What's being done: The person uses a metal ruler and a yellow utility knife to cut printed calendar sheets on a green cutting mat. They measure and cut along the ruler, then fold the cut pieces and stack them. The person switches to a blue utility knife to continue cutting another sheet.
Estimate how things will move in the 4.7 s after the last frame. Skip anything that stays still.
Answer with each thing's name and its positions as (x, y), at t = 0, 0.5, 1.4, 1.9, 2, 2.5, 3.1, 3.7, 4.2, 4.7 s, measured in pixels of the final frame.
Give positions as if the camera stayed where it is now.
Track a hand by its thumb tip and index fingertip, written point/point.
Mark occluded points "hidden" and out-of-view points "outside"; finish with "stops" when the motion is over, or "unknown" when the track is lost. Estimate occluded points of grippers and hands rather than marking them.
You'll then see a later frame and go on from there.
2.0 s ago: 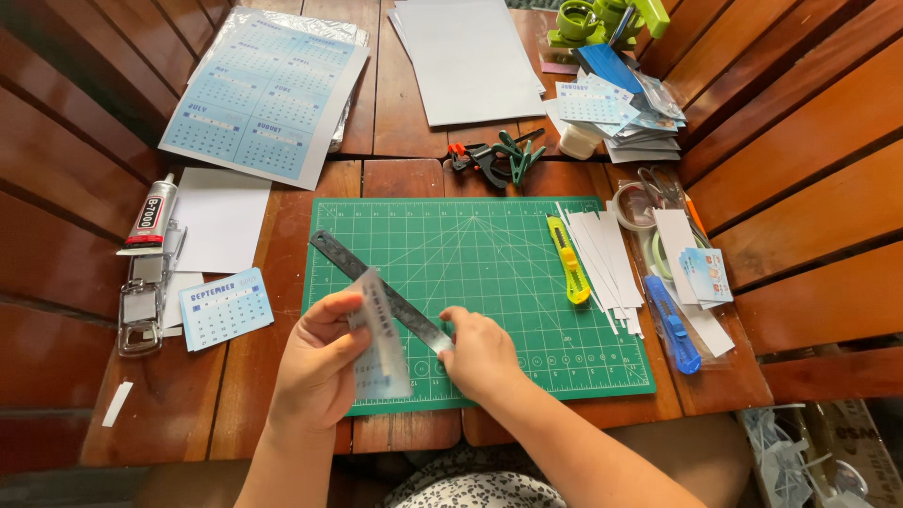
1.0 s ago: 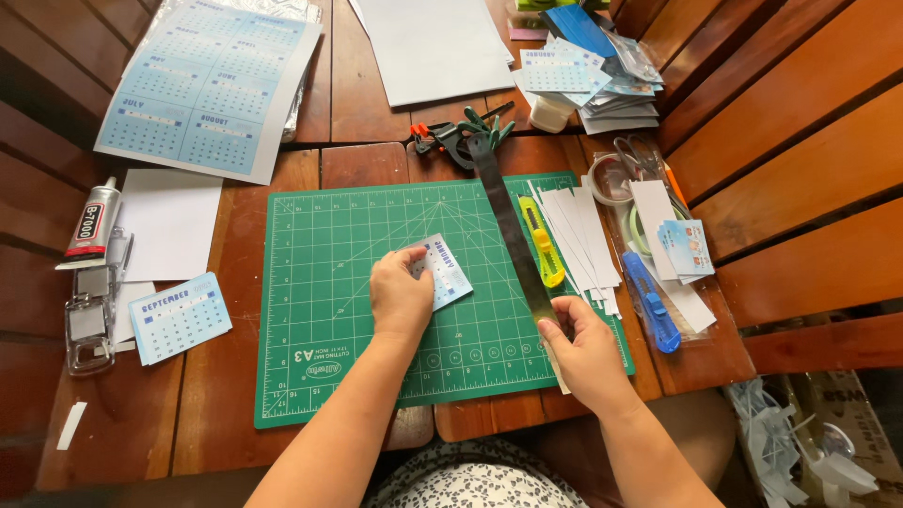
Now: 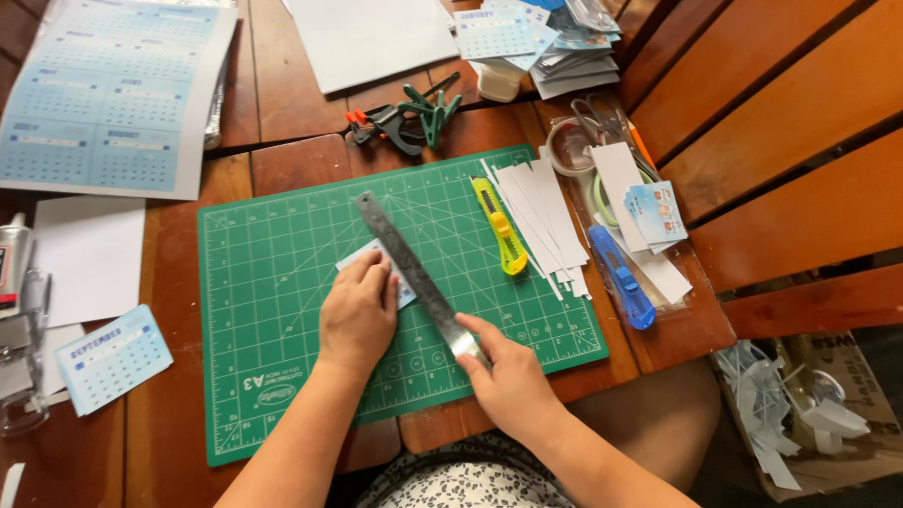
left hand: (394, 277)/(388, 260) (395, 276)/(391, 251) (410, 278)/(394, 244) (410, 278)/(393, 243) (410, 278)/(392, 244) (413, 290)/(390, 247) (414, 291)/(387, 248) (396, 292)/(387, 249) (414, 295)/(386, 249) (413, 296)/(383, 251)
right hand: (465, 360)/(457, 317) (457, 360)/(453, 320) (455, 358)/(452, 319) (455, 357)/(451, 320) (456, 356)/(452, 319) (456, 357)/(452, 319) (456, 328)/(452, 292) (407, 243)/(388, 196) (488, 275)/(483, 251) (611, 291)/(628, 270)

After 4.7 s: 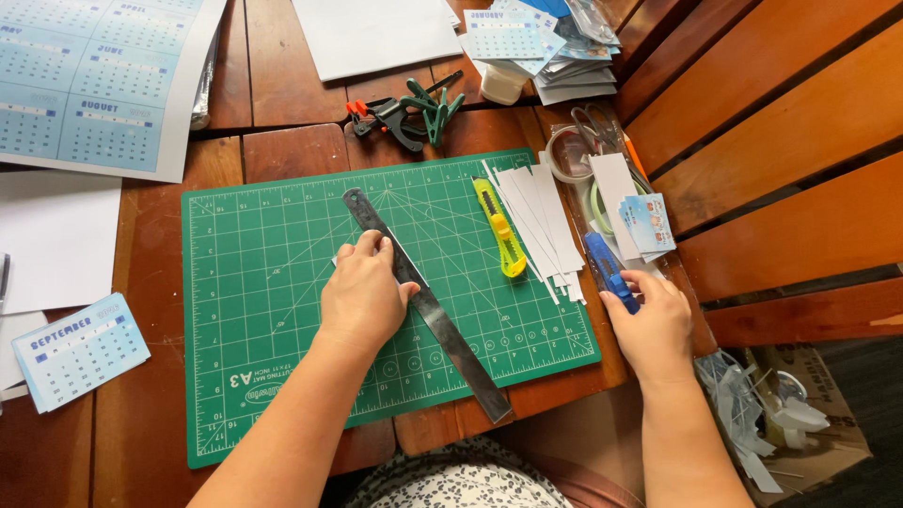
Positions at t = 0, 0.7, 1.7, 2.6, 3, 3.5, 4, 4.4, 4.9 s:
blue utility knife: (612, 275) (587, 290) (436, 262) (404, 258) (404, 260) (410, 275) (437, 308) (469, 317) (410, 253)
left hand: (415, 292)/(385, 245) (418, 290)/(385, 242) (415, 291)/(383, 243) (409, 287)/(385, 239) (400, 278)/(387, 238) (414, 293)/(384, 239) stops
right hand: (607, 296)/(624, 276) (583, 309)/(566, 266) (442, 277)/(431, 236) (415, 265)/(399, 232) (414, 266)/(398, 237) (426, 284)/(410, 254) (457, 324)/(437, 292) (485, 329)/(460, 299) (421, 267)/(407, 231)

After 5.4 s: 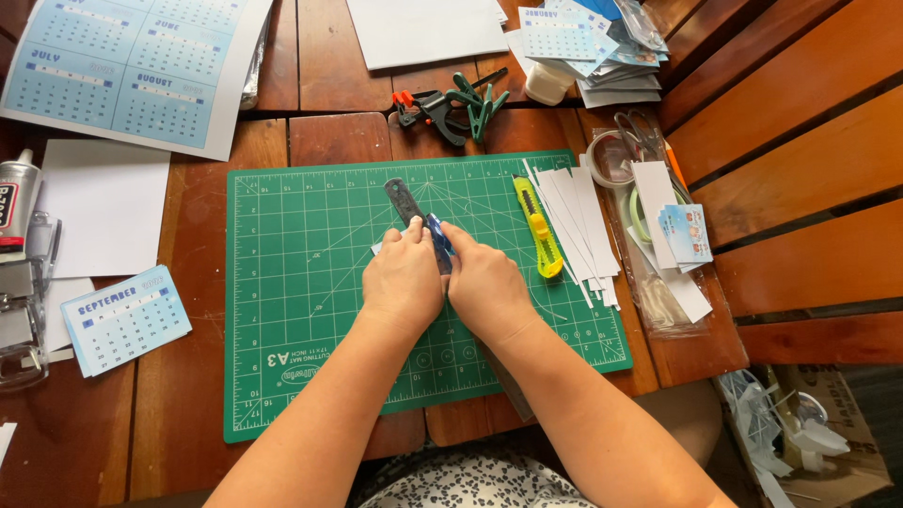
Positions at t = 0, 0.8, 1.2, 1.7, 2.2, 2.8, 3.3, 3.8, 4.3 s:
blue utility knife: (446, 248) (440, 251) (440, 251) (454, 275) (477, 308) (504, 260) (443, 248) (438, 249) (451, 269)
left hand: (449, 287)/(421, 232) (431, 261)/(423, 230) (427, 249)/(425, 231) (449, 289)/(421, 232) (450, 287)/(420, 233) (450, 287)/(420, 233) (447, 288)/(420, 233) (428, 255)/(425, 233) (448, 287)/(420, 233)
right hand: (457, 257)/(443, 225) (450, 259)/(437, 230) (449, 254)/(434, 227) (473, 289)/(455, 259) (496, 326)/(477, 291) (512, 282)/(497, 240) (457, 259)/(441, 227) (449, 254)/(432, 227) (466, 278)/(444, 251)

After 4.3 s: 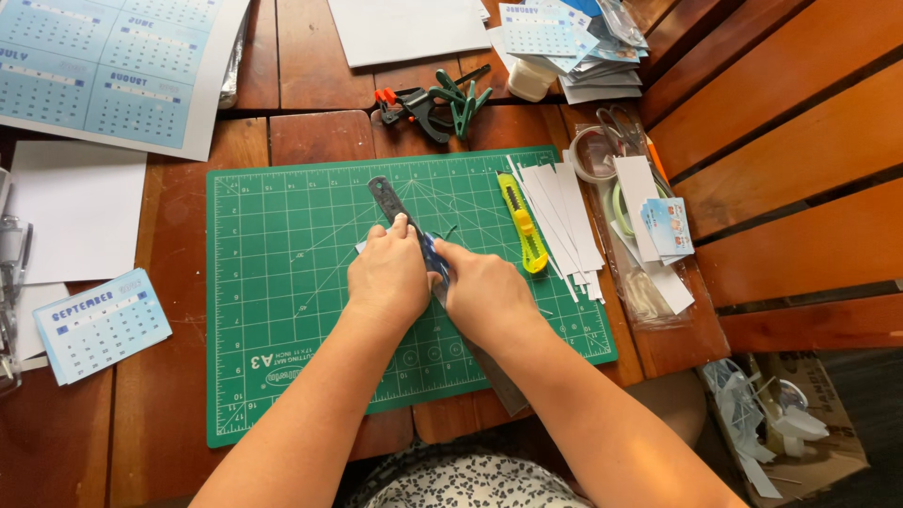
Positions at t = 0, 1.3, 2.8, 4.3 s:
blue utility knife: (437, 264) (463, 222) (426, 237) (492, 310)
right hand: (453, 273)/(430, 247) (449, 255)/(443, 247) (440, 246)/(425, 219) (509, 323)/(486, 298)

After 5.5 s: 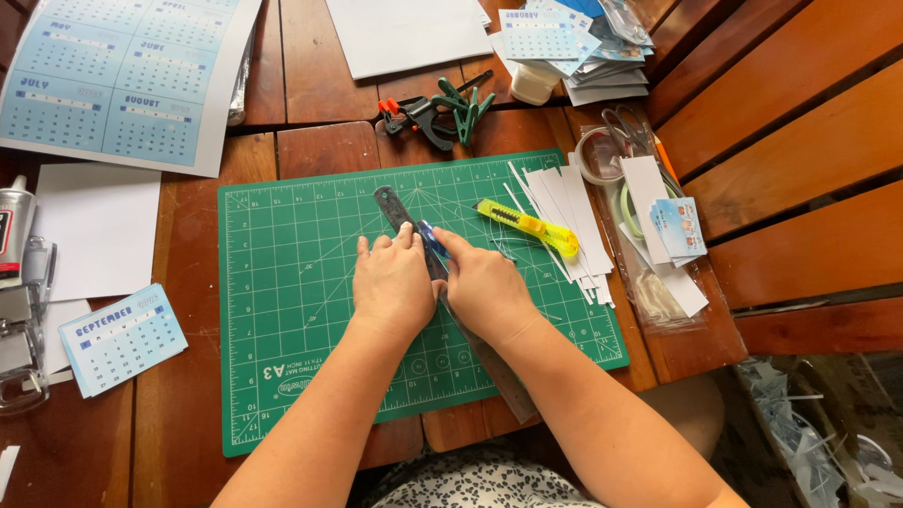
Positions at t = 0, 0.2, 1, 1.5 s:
right hand: (453, 264)/(433, 231) (453, 265)/(433, 233) (444, 258)/(430, 231) (460, 275)/(441, 251)

